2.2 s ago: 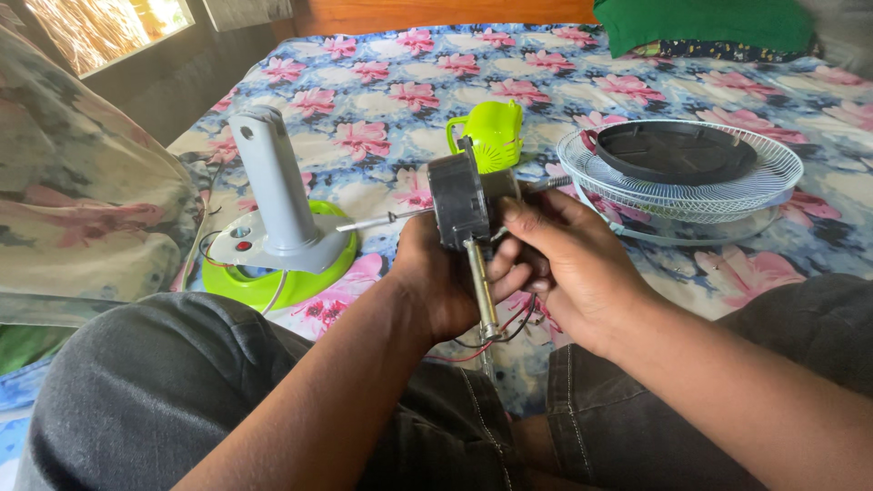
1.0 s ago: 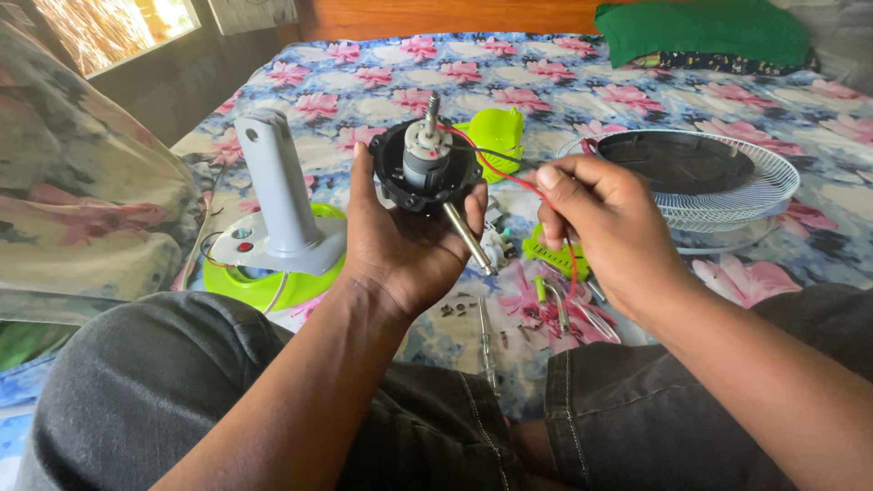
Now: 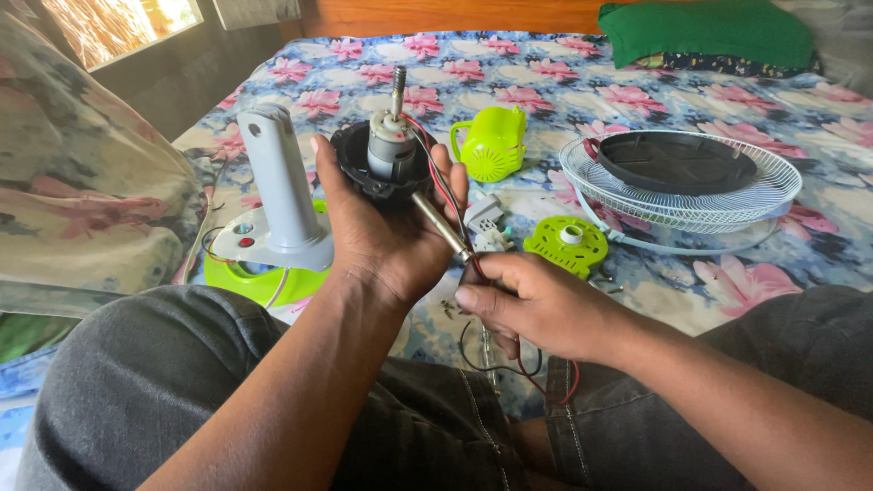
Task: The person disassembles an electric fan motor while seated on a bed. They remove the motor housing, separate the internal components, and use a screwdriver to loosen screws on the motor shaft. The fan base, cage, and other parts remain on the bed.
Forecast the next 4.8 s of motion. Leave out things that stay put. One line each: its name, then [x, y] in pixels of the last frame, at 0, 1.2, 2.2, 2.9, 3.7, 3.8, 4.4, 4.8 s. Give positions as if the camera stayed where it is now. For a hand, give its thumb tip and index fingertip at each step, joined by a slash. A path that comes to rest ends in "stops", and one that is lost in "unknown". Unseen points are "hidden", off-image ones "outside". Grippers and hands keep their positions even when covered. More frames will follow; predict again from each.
fan motor with black housing, shaft and wires: [385, 160] [269, 97] [315, 129] [385, 167] [439, 175] [440, 173] [436, 165] [427, 161]
black motor housing cover: hidden [433, 250] [470, 143] [478, 106] [500, 152] stops
left hand: [304, 142]/[410, 139] [157, 68]/[287, 75] [214, 57]/[327, 90] [319, 125]/[411, 157] [399, 135]/[471, 159] [400, 137]/[468, 161] [392, 131]/[450, 152] [382, 126]/[436, 142]
right hand: [464, 296]/[472, 314] [425, 282]/[435, 229] [492, 117]/[490, 91] [510, 81]/[489, 90] [514, 129]/[488, 140] [515, 130]/[491, 134] [511, 144]/[498, 129] [520, 137]/[500, 125]

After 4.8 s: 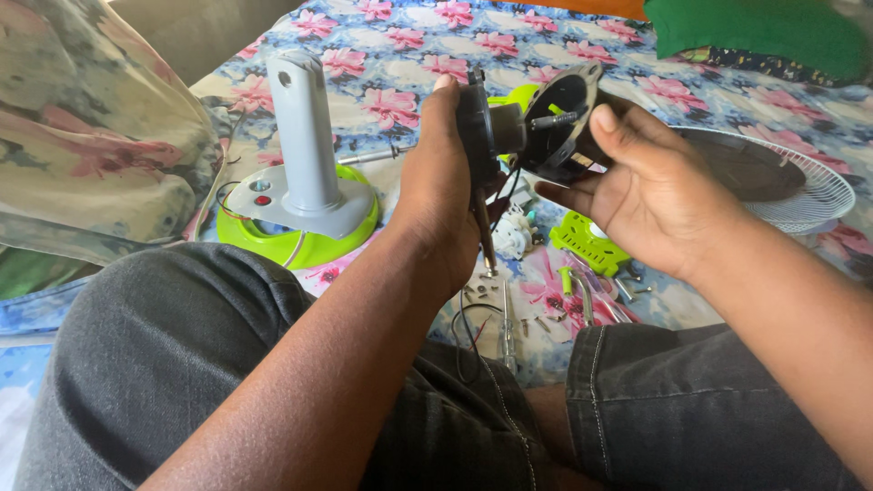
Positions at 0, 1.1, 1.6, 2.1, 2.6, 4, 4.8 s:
fan motor with black housing, shaft and wires: [484, 132] [505, 139] [511, 142] [501, 155] [505, 126] [546, 169] [363, 14]
black motor housing cover: [570, 125] [559, 131] [553, 140] [545, 155] [563, 129] [586, 220] [405, 0]
left hand: [443, 86]/[494, 113] [474, 85]/[520, 122] [484, 94]/[527, 127] [505, 106]/[545, 145] [509, 65]/[561, 98] [596, 178]/[575, 219] outside
right hand: [599, 113]/[572, 99] [567, 133]/[562, 85] [541, 152]/[554, 93] [523, 175]/[561, 118] [642, 83]/[607, 84] [615, 152]/[579, 133] [507, 206]/[509, 154]

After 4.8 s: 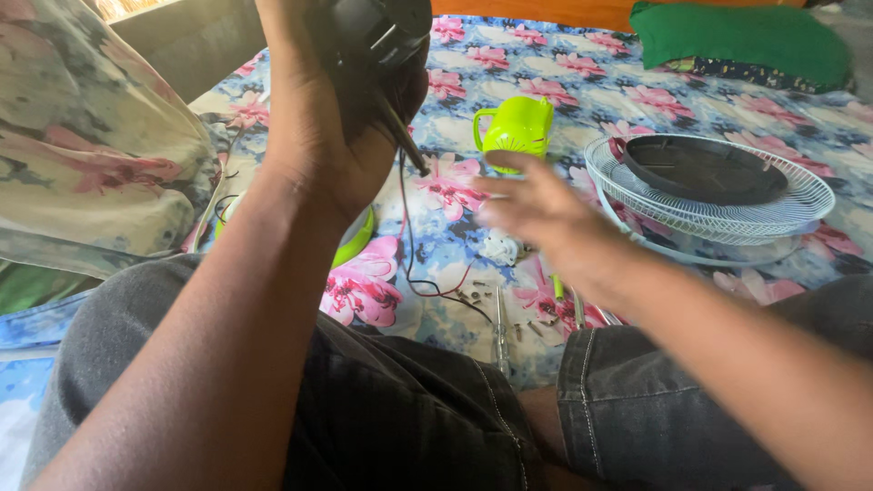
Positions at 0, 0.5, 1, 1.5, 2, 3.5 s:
fan motor with black housing, shaft and wires: [348, 41] [303, 48] [286, 49] [239, 30] [305, 65] [369, 120]
black motor housing cover: [386, 27] [341, 25] [318, 24] [298, 24] [354, 61] [414, 106]
left hand: outside outside outside outside [301, 11]/[348, 42] [363, 60]/[415, 88]
right hand: [492, 212]/[494, 163] [485, 193]/[472, 210] [492, 229]/[514, 254] [449, 342]/[447, 314] [577, 265]/[566, 261] [578, 248]/[579, 247]

